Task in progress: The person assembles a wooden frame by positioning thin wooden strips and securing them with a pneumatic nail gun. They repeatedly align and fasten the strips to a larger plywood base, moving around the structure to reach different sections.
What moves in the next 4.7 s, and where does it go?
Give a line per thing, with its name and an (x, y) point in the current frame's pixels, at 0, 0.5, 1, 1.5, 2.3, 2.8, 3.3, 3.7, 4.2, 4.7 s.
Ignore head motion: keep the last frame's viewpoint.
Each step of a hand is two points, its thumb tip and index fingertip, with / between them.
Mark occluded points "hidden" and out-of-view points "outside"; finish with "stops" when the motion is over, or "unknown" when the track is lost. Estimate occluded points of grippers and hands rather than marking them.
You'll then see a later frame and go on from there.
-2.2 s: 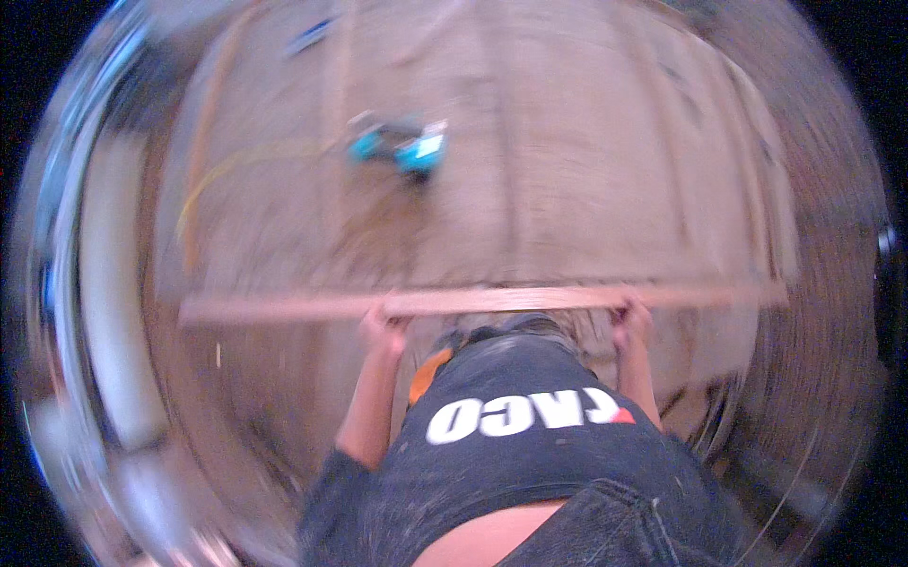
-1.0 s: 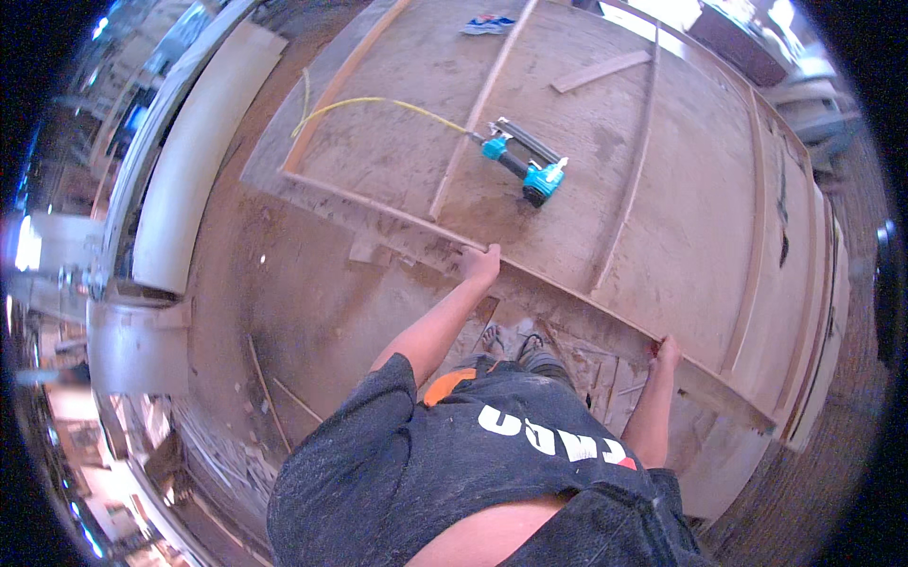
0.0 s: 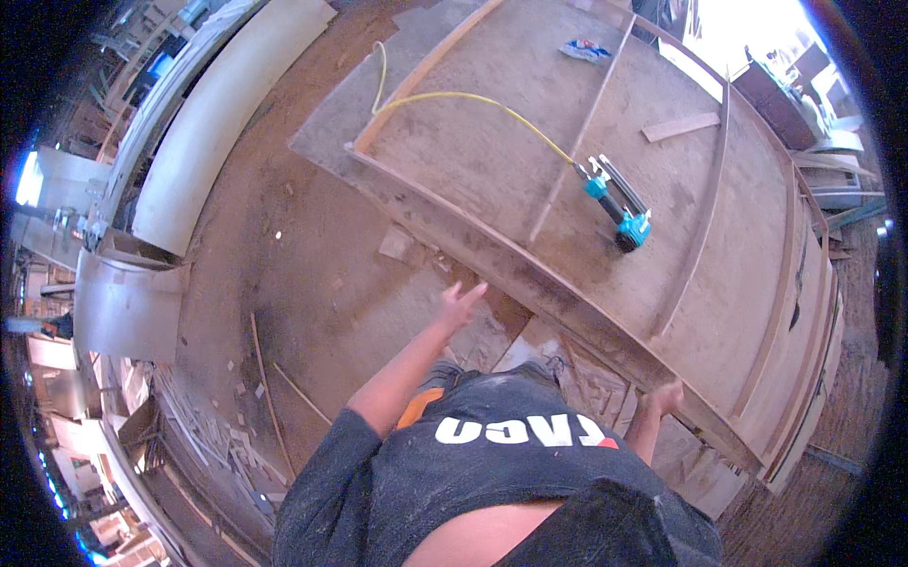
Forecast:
teal pneumatic nail gun: (617, 207) (629, 208) (640, 194) (553, 54) (344, 131) (284, 202) (303, 214) (322, 183) (322, 174) (324, 175)
long wooden strip: (567, 298) (362, 147) stops
yellow air hose: (454, 95) (454, 95) (451, 68) (309, 37) (216, 124) (264, 188) (272, 215) (268, 202) (268, 195) (265, 193)
left hand: (483, 289)/(462, 286) (348, 260)/(351, 264) (294, 270)/(298, 274) (267, 152)/(279, 162) (257, 129)/(259, 130) (326, 114)/(337, 104) (369, 148)/(397, 134) (374, 162)/(394, 158) (372, 160)/(386, 159) (372, 151)/(379, 159)
right hand: (674, 376)/(667, 377) (641, 216)/(627, 218) (659, 209)/(648, 206) (585, 87)/(575, 82) (378, 156)/(391, 155) (294, 238)/(302, 241) (314, 221)/(317, 231) (330, 189)/(328, 195) (332, 183)/(332, 188) (334, 184)/(330, 187)

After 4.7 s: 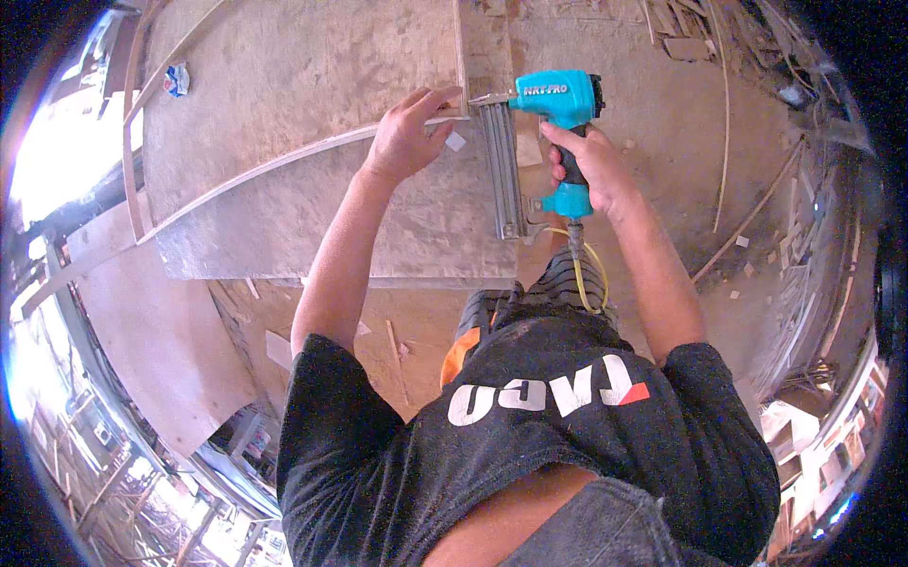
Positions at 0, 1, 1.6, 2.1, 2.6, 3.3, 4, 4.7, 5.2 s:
left hand: (449, 126)/(456, 90) (455, 120)/(467, 92) (457, 116)/(473, 96) (454, 118)/(475, 96) (458, 118)/(464, 105) (452, 118)/(456, 115) (449, 120)/(452, 115) (451, 122)/(435, 108) (453, 121)/(433, 113)
right hand: (544, 126)/(551, 139) (540, 139)/(550, 147) (540, 138)/(549, 145) (539, 137)/(549, 144) (541, 137)/(550, 146) (542, 135)/(534, 142) (533, 130)/(528, 144) (547, 127)/(542, 147) (537, 127)/(532, 147)

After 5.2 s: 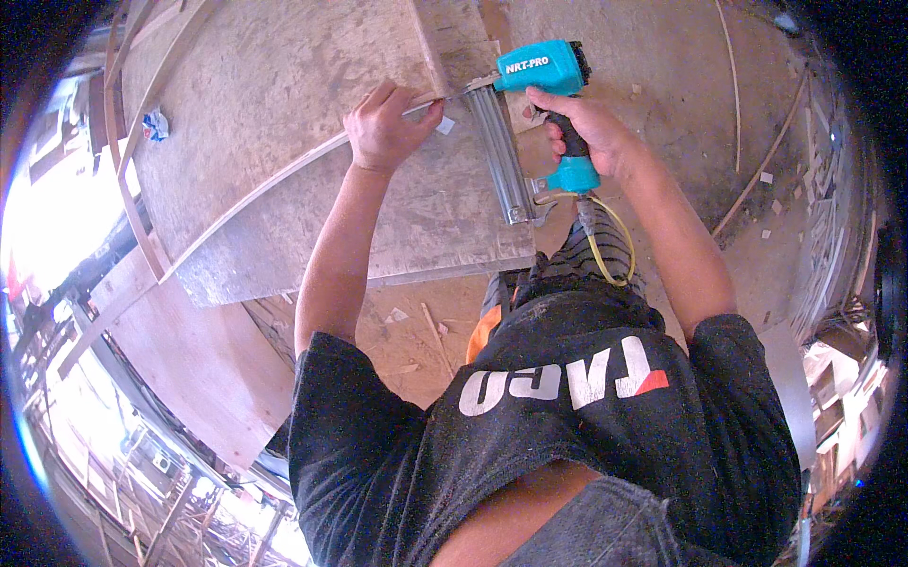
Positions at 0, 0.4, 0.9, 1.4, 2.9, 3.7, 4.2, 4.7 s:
yellow air hose: (621, 283) (622, 281) (623, 280) (625, 281) (658, 121) (805, 456) (554, 37) hidden
left hand: (438, 103)/(415, 100) (438, 105)/(415, 104) (436, 106)/(414, 105) (443, 119)/(402, 64) (638, 222)/(621, 236) outside unknown

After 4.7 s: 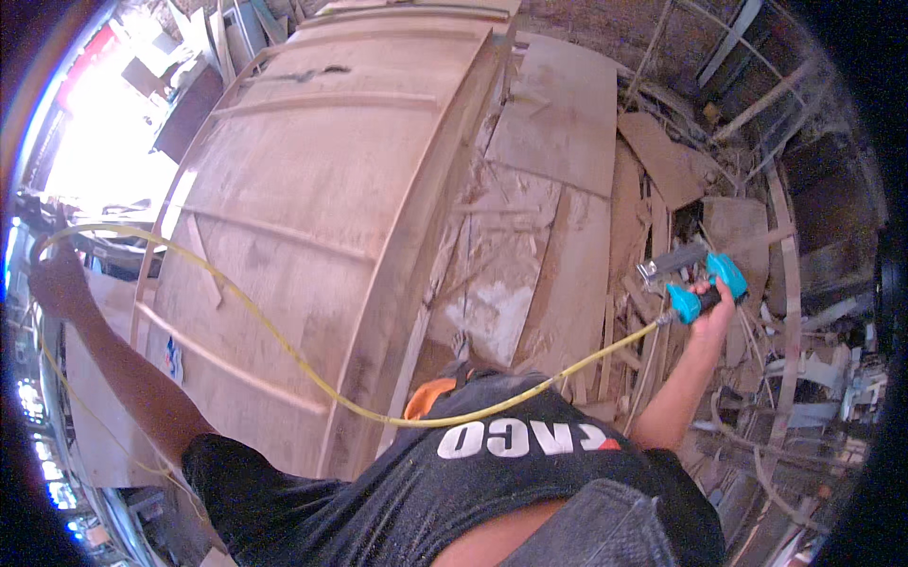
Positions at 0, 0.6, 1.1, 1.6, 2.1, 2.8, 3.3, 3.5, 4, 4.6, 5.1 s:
teal pneumatic nail gun: (698, 281) (662, 125) (601, 61) (544, 46) (537, 55) (529, 55) (513, 49) (506, 52) (499, 54) (495, 59) (522, 63)
long wooden strip: (392, 241) (392, 241) (392, 241) (392, 241) (392, 241) (392, 241) (458, 90) (455, 96) (454, 100) (444, 108) (444, 108)
yellow air hose: (340, 401) (455, 187) (465, 198) (497, 128) (492, 98) (498, 98) (471, 81) (466, 84) (468, 92) (462, 97) (491, 88)
thin wooden strip: (376, 34) (376, 34) (376, 34) (376, 34) (400, 42) (395, 53) (389, 48) stops
left hand: (71, 186)/(47, 198) (241, 202)/(223, 204) (367, 119)/(348, 126) (468, 48)/(458, 49) (488, 38)/(489, 34) (489, 56)/(489, 58) (468, 54)/(472, 47) (473, 55)/(477, 50) stops
right hand: (720, 277)/(712, 282) (677, 117)/(675, 123) (602, 61)/(601, 64) (539, 46)/(544, 48) (528, 59)/(527, 56) (520, 59)/(519, 57) (488, 55)/(501, 58) (482, 60)/(495, 61) (480, 62)/(489, 64) (472, 67)/(484, 70) (515, 68)/(521, 64)

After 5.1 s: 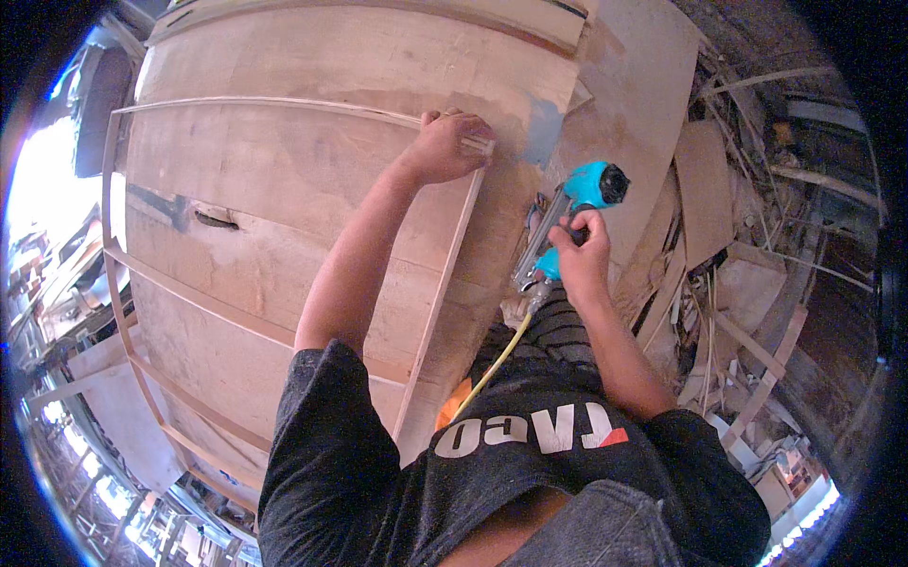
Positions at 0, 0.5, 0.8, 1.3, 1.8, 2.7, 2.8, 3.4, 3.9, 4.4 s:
teal pneumatic nail gun: (572, 217) (604, 194) (606, 189) (600, 166) (559, 189) (539, 202) stops
yellow air hose: (490, 373) (523, 360) (536, 357) (546, 342) (526, 351) (518, 356) stops
thin wooden strip: (291, 102) (306, 102) (310, 105) (309, 103) (318, 101) stops
left hand: (483, 160)/(488, 140) (479, 148)/(482, 144) (476, 148)/(476, 137) (472, 146)/(462, 132) (476, 145)/(476, 141) stops
right hand: (554, 231)/(568, 228) (587, 212)/(615, 201) (595, 202)/(622, 196) (586, 171)/(621, 159) (548, 192)/(555, 193) (543, 184)/(531, 198) stops

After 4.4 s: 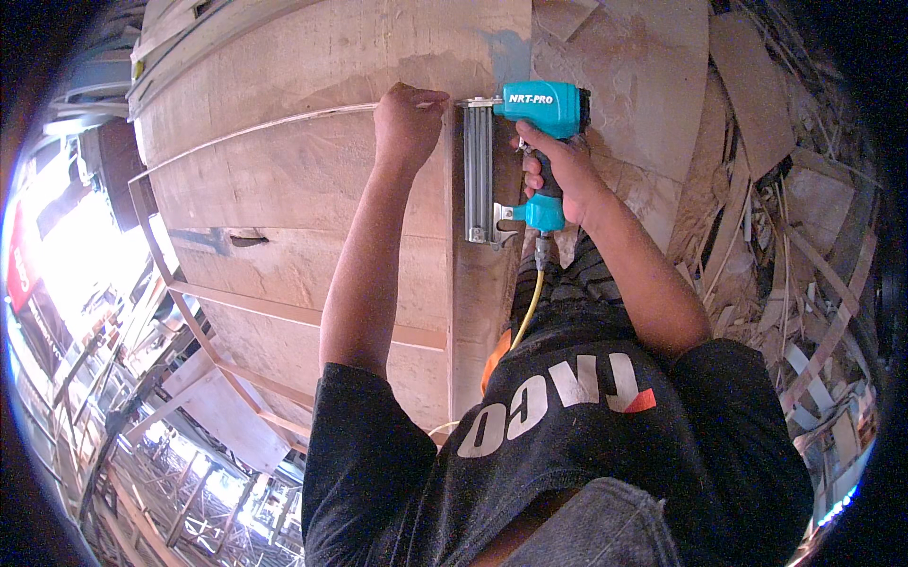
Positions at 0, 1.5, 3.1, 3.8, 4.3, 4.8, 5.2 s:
left hand: (440, 103)/(442, 98) (438, 105)/(438, 98) (405, 111)/(409, 97) stops

